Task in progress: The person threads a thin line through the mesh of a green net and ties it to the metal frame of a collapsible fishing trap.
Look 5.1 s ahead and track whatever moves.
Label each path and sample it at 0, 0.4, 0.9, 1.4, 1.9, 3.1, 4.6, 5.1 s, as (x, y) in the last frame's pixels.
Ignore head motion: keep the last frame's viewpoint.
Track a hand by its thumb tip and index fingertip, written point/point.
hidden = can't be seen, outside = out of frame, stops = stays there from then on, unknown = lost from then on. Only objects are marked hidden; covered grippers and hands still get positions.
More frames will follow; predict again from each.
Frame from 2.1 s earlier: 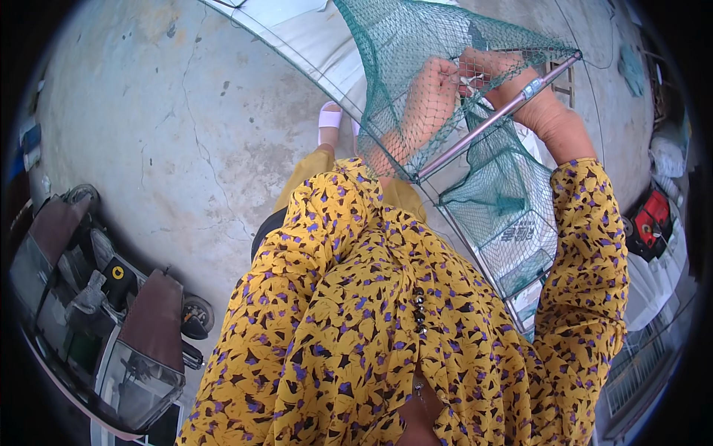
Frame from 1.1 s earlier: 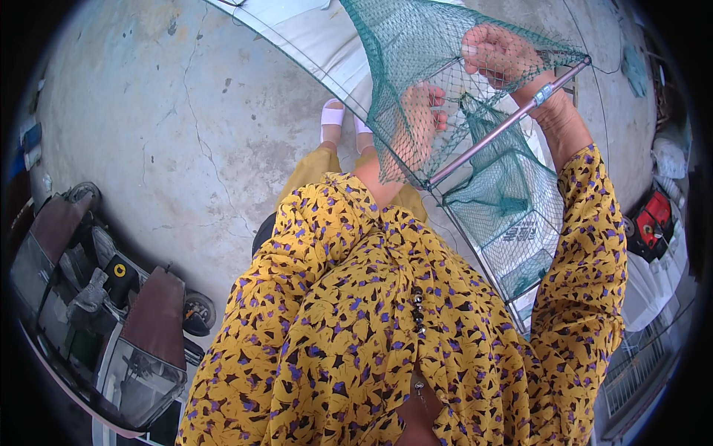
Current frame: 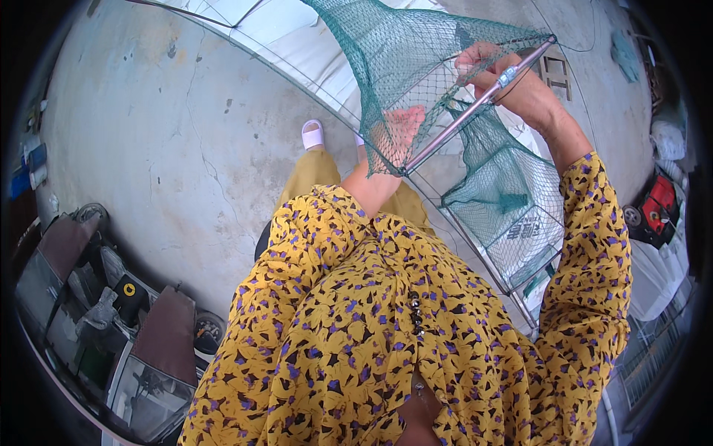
thin white line: (457, 87) (551, 117) (499, 130) (489, 126) (487, 139) (484, 132) (480, 137) (479, 126)
left hand: (392, 110)/(402, 112) (423, 111)/(431, 113) (454, 134)/(466, 138) (448, 143)/(452, 147) (419, 131)/(426, 133) (412, 134)/(406, 134) (457, 126)/(446, 131) (446, 135)/(443, 127)
right hand: (462, 73)/(463, 70) (587, 158)/(586, 128) (481, 165)/(483, 141) (456, 154)/(457, 149) (461, 158)/(460, 152) (447, 147)/(445, 139) (447, 133)/(444, 134) (478, 125)/(473, 123)

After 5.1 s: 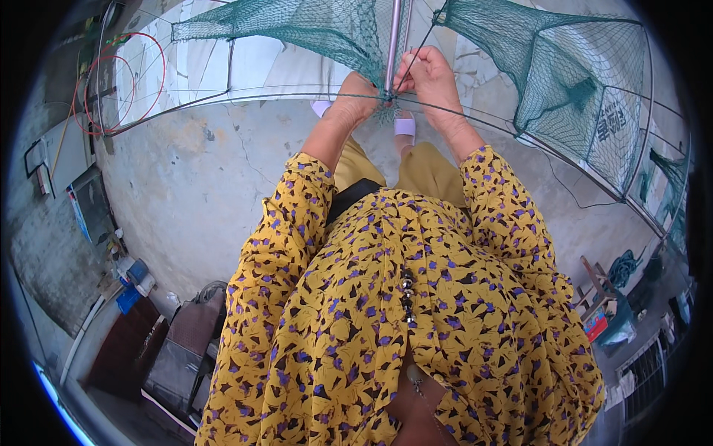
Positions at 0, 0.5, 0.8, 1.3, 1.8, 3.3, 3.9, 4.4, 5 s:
thin white line: (417, 56) (414, 68) (407, 70) (401, 80) (404, 84) (398, 86) (397, 79) (387, 86) (388, 96)
left hand: (398, 87)/(396, 81) (392, 86)/(391, 86) (383, 85)/(382, 86) (388, 85)/(386, 87) (385, 83)/(386, 85) (389, 96)/(394, 90) (382, 88)/(387, 86) (391, 91)/(384, 92) (384, 90)/(383, 88)
right hand: (408, 57)/(406, 59) (417, 83)/(419, 77) (415, 87)/(418, 85) (398, 84)/(394, 87) (405, 92)/(406, 91) (395, 83)/(393, 83) (398, 81)/(394, 76) (389, 91)/(392, 93) (401, 116)/(394, 104)

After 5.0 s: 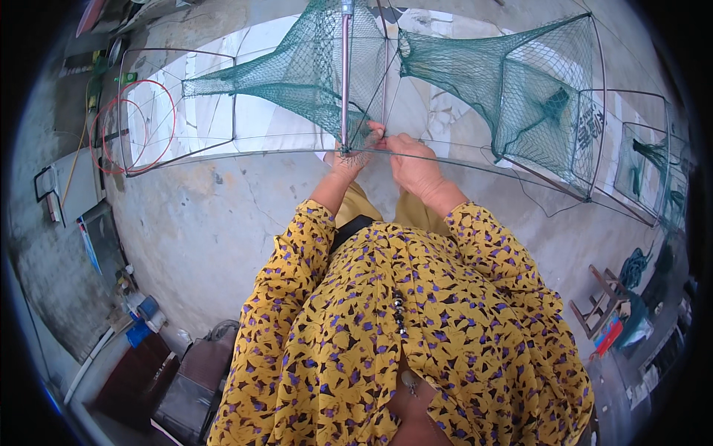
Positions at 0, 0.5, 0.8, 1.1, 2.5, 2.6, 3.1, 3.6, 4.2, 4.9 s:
small green mesh net funnel: (555, 105) (555, 105) (555, 105) (555, 105) (390, 83) (383, 93) (362, 120) (338, 123) (341, 117) (349, 111)
thin white line: (384, 136) (382, 146) (395, 160) hidden hidden hidden hidden hidden hidden hidden
left hand: (380, 130)/(380, 128) (378, 130)/(382, 125) (361, 134)/(363, 128) (366, 138)/(366, 137) (385, 107)/(374, 88) (393, 105)/(378, 82) (379, 102)/(375, 94) (376, 90)/(374, 86) (375, 88)/(372, 83) (375, 95)/(363, 87)
right hand: (397, 154)/(390, 143) (385, 169)/(379, 163) (397, 178)/(394, 172) (448, 176)/(449, 169) (407, 101)/(410, 93) (409, 104)/(410, 98) (423, 168)/(424, 135) (432, 102)/(414, 94) (424, 96)/(412, 84) (456, 94)/(448, 94)

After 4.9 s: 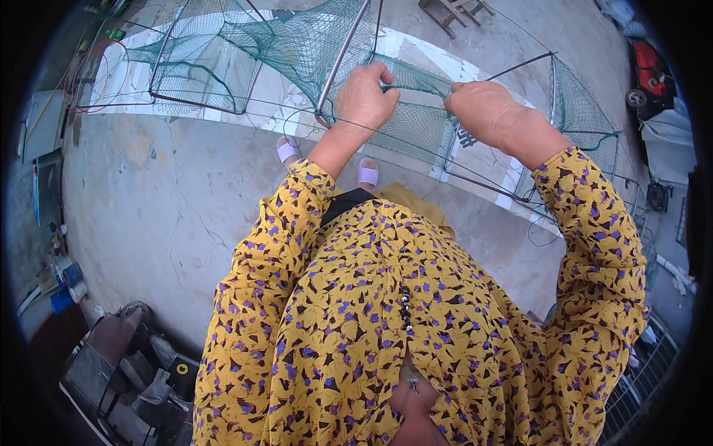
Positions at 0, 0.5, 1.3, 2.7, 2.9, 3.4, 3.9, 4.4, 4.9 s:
small green mesh net funnel: (419, 85) (413, 80) (410, 78) (391, 82) (383, 82) (396, 79) (407, 84) (399, 79) (401, 81)
left hand: (395, 94)/(385, 84) (377, 75)/(377, 69) (376, 75)/(373, 71) (429, 113)/(418, 95) (432, 107)/(418, 89) (422, 104)/(421, 104) (417, 97)/(414, 98) (406, 94)/(405, 95) (408, 95)/(405, 95)
right hand: (473, 115)/(464, 113) (460, 109)/(451, 106) (454, 109)/(450, 103) (441, 107)/(438, 102) (442, 103)/(439, 96) (445, 100)/(443, 95) (517, 200)/(521, 184) (549, 211)/(558, 195) (555, 216)/(559, 217)

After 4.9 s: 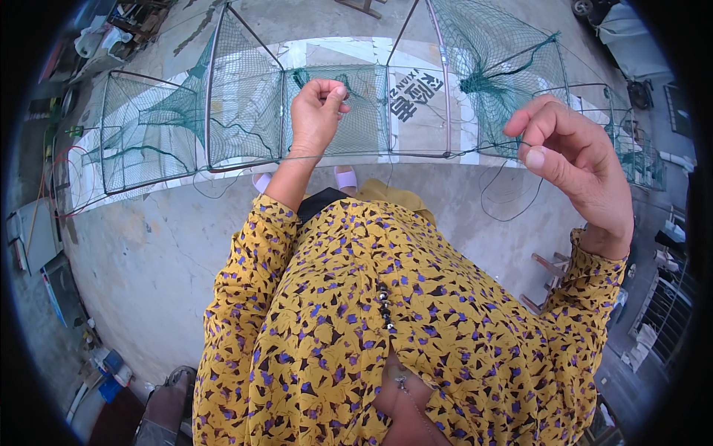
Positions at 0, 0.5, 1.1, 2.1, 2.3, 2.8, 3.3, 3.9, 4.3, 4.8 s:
small green mesh net funnel: (323, 80) (316, 77) hidden (291, 71) stops
thin dark green cord: (510, 190) (413, 128) (372, 120) (443, 38) (395, 21) (282, 38) (404, 79) (457, 115) (432, 121) (403, 94)
left hand: (343, 89)/(341, 90) (352, 86)/(350, 87) (378, 97)/(370, 88) (449, 105)/(435, 96) (397, 70)/(424, 77) (357, 73)/(397, 86) (345, 75)/(371, 83) (331, 78)/(354, 89) (351, 109)/(350, 110) (406, 146)/(413, 128)
right hand: (523, 152)/(531, 151) (340, 67)/(361, 98) (276, 84)/(306, 96) outside outside outside/(370, 2) outside (549, 110)/(557, 126) (489, 157)/(489, 143) (420, 36)/(420, 26)

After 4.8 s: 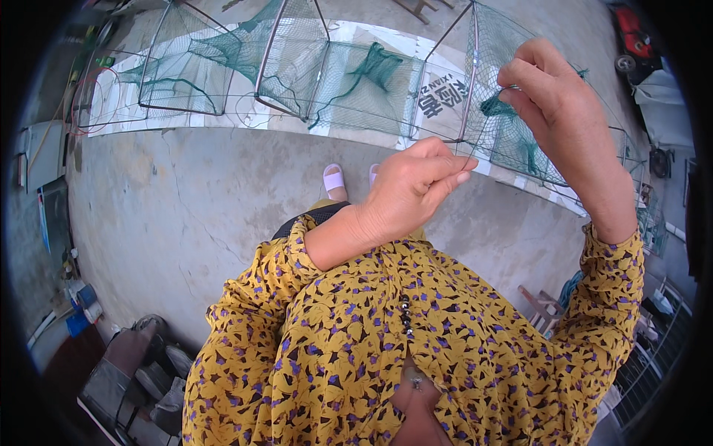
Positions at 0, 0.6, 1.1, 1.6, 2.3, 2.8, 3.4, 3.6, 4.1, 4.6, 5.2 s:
small green mesh net funnel: (379, 67) (379, 67) (379, 67) (379, 67) (379, 67) (394, 69) (380, 73) (386, 73) (391, 73) (388, 65) (392, 62)
thin dark green cord: (479, 134) (433, 156) (437, 147) (494, 153) (519, 174) hidden hidden hidden hidden hidden hidden
left hand: (460, 178)/(472, 164) (446, 187)/(445, 184) (440, 181)/(446, 172) (432, 133)/(440, 127) (422, 174)/(434, 166) (384, 64)/(379, 47) (370, 81)/(359, 73) (368, 73)/(358, 66) (374, 73)/(365, 68) (369, 77)/(364, 62) (356, 52)/(348, 45)
right hand: (515, 92)/(519, 85) (429, 139)/(434, 132) (449, 129)/(444, 119) (546, 189)/(544, 191) (595, 191)/(594, 194) (630, 155)/(634, 145) (420, 91)/(408, 70) (412, 75)/(392, 60) (426, 86)/(406, 70) (431, 91)/(423, 82) (442, 86)/(436, 79)

